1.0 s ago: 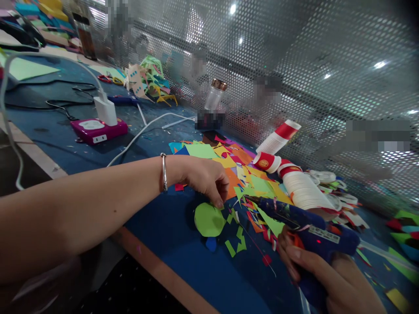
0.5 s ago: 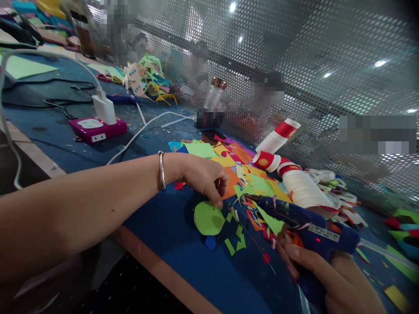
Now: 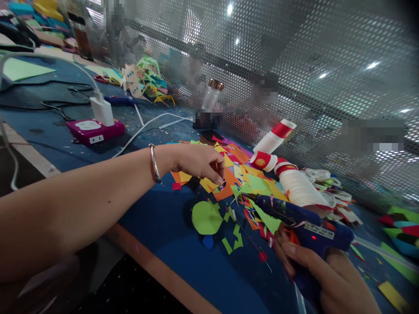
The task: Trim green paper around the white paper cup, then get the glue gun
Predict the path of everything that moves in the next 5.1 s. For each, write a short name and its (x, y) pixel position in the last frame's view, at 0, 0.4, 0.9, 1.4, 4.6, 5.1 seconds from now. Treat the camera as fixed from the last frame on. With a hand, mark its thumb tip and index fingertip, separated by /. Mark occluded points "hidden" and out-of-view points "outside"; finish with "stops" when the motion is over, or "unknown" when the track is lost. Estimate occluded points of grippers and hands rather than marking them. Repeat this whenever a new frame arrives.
blue hot glue gun: (310, 229) (308, 228) (284, 245) (282, 247) (326, 236) (333, 233)
round green paper turtle craft: (206, 218) (207, 218) (206, 218) (206, 218) (205, 229) (205, 229)
left hand: (220, 190)/(219, 183) (199, 223)/(210, 199) (193, 229)/(208, 203) (191, 223)/(206, 198) (228, 199)/(228, 197) (227, 239)/(224, 240)
right hand: (282, 236)/(296, 274) (281, 235)/(292, 273) (268, 257)/(261, 256) (270, 260)/(261, 256) (300, 242)/(287, 251) (297, 238)/(312, 276)

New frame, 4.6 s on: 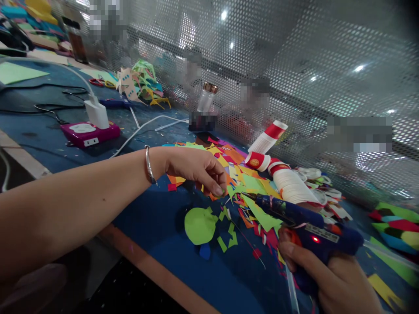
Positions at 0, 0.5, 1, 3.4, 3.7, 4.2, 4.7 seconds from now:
blue hot glue gun: (314, 230) (320, 227) (323, 226) hidden (320, 219) (317, 217) (317, 217)
round green paper turtle craft: (200, 226) (200, 226) (200, 226) (200, 226) (208, 222) (195, 214) (198, 213)
left hand: (221, 198)/(221, 196) (220, 235)/(218, 237) (218, 233)/(215, 235) (209, 257)/(209, 205) (203, 236)/(217, 207) (200, 203)/(215, 189) (211, 222)/(223, 203)
right hand: (290, 237)/(279, 247) (287, 233)/(302, 269) (287, 235)/(295, 257) unknown

